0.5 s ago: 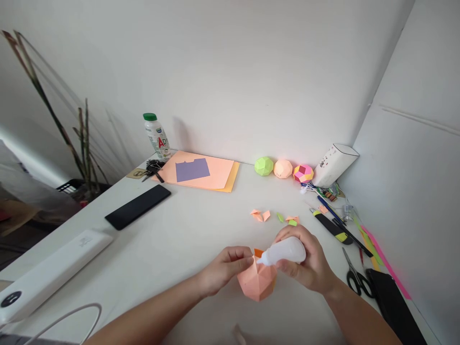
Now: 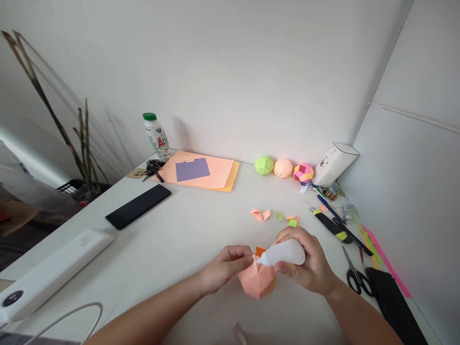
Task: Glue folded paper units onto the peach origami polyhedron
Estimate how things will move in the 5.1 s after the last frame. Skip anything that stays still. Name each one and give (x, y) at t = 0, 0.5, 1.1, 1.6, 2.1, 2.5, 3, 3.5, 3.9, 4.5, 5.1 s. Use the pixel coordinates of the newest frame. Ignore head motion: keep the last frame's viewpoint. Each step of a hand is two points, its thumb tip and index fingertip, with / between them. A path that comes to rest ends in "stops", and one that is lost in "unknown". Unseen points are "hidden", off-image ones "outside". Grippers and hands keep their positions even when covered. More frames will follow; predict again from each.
translucent white glue bottle: (284, 254) (283, 252) (284, 254) (285, 254) (283, 257) (283, 259) (283, 243) (284, 230) (290, 219) (302, 212) (305, 219)
left hand: (256, 257)/(251, 272) (255, 256)/(249, 271) (255, 257)/(252, 271) (253, 258)/(253, 271) (253, 255)/(248, 269) (254, 255)/(247, 268) (253, 256)/(253, 268) (254, 255)/(251, 268) (253, 256)/(251, 269) (251, 262)/(246, 271) (251, 267)/(247, 275)
right hand: (274, 265)/(281, 250) (273, 262)/(280, 249) (274, 265)/(280, 250) (274, 265)/(281, 250) (273, 273)/(280, 256) (271, 275)/(278, 256) (280, 244)/(283, 238) (285, 224)/(286, 228) (289, 217)/(293, 214) (303, 219)/(307, 219) (266, 262)/(259, 257)

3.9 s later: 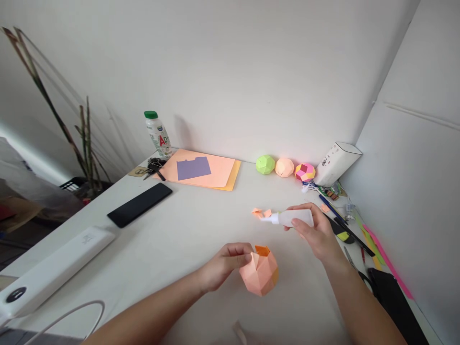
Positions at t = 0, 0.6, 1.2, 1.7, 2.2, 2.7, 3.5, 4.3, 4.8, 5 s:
peach origami polyhedron with open top: (259, 271) (256, 275) (256, 279) (255, 284) (257, 286) (257, 285) (257, 285) (256, 282) stops
translucent white glue bottle: (292, 218) (303, 212) (307, 219) stops
left hand: (254, 256)/(253, 268) (252, 261)/(247, 270) (252, 266)/(249, 275) (252, 270)/(250, 278) (252, 272)/(250, 278) (253, 269)/(248, 278) (253, 269)/(247, 278) (256, 272)/(248, 279) (257, 272)/(249, 280) (256, 258)/(253, 277)
right hand: (291, 217)/(295, 213) (305, 218)/(309, 219) (267, 261)/(260, 257) (262, 273)/(260, 274) (261, 281)/(260, 272) (262, 279)/(266, 269) (262, 278)/(266, 270) (256, 272)/(263, 268) (256, 269)/(260, 267) (257, 268)/(261, 269)

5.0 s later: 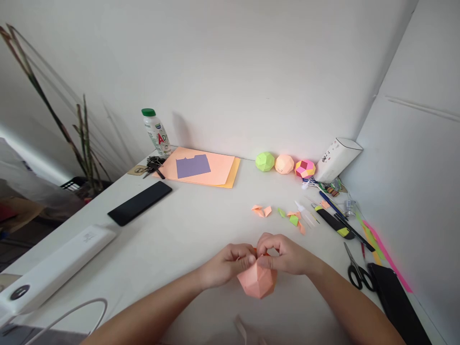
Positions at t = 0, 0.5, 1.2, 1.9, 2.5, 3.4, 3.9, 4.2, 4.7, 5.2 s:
peach origami polyhedron with open top: (257, 276) (256, 246) (250, 238) (251, 236) (254, 236) (271, 256) (271, 256) (271, 256) (255, 256) (261, 254)
green folded paper unit: (293, 219) (293, 219) (293, 219) (293, 219) (293, 219) (295, 223) (295, 224) (293, 220) (289, 214) (276, 229)
left hand: (256, 254)/(253, 273) (245, 228)/(264, 239) (242, 236)/(242, 216) (246, 243)/(241, 211) (239, 228)/(245, 216) (227, 218)/(226, 246) (234, 224)/(237, 245) (241, 232)/(254, 229) (231, 253)/(248, 242) (252, 257)/(253, 253)
right hand: (257, 264)/(261, 265) (266, 234)/(268, 244) (255, 258)/(264, 262) (257, 256)/(261, 261) (263, 239)/(264, 251) (284, 210)/(278, 221) (296, 218)/(298, 220) (290, 218)/(291, 212) (293, 218)/(287, 212) (278, 226)/(275, 224)

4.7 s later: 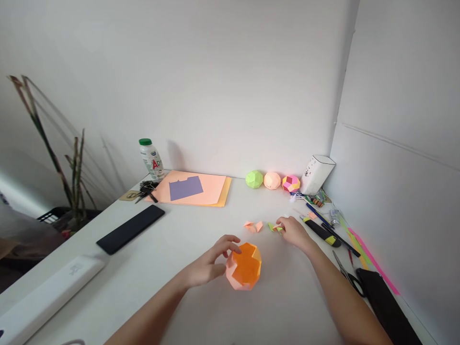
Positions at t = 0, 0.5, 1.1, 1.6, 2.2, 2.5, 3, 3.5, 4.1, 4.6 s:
translucent white glue bottle: (295, 226) (295, 226) (295, 226) (295, 226) (295, 226) (295, 226) (294, 224) (288, 219) (269, 250) (265, 256)
green folded paper unit: (278, 227) (263, 240) (241, 260) (232, 249) (266, 246) stops
left hand: (223, 270)/(240, 257) (244, 272)/(244, 268) (244, 264)/(241, 271) (234, 250)/(231, 258) (239, 281)/(247, 266) (244, 278)/(246, 273) (246, 271)/(244, 277) (243, 264)/(235, 271) (246, 270)/(242, 275) (246, 268)/(247, 276)
right hand: (283, 231)/(277, 226) (266, 238)/(264, 236) (246, 263)/(247, 266) (265, 240)/(263, 246) (274, 241)/(276, 252) unknown

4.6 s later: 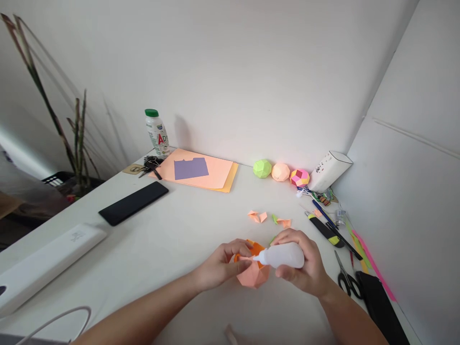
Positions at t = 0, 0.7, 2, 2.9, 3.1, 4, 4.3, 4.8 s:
translucent white glue bottle: (282, 256) (283, 263) (280, 266) (283, 263) (280, 264) (283, 263) (283, 263) (304, 225)
right hand: (278, 275)/(278, 246) (279, 287)/(278, 252) (275, 291)/(277, 256) (278, 285)/(277, 252) (277, 289)/(276, 252) (279, 286)/(277, 253) (278, 286)/(277, 253) (308, 224)/(306, 218)

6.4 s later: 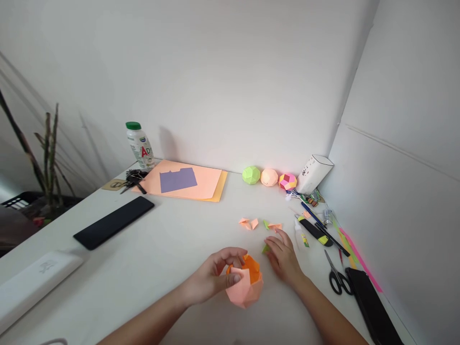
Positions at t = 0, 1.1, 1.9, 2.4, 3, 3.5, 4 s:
green folded paper unit: (267, 249) (248, 276) (227, 270) stops
right hand: (269, 250)/(263, 242) (262, 263)/(263, 261) (259, 266)/(260, 267) (260, 265)/(260, 268) (259, 267)/(258, 262) (259, 267)/(259, 267) (259, 269)/(259, 268)

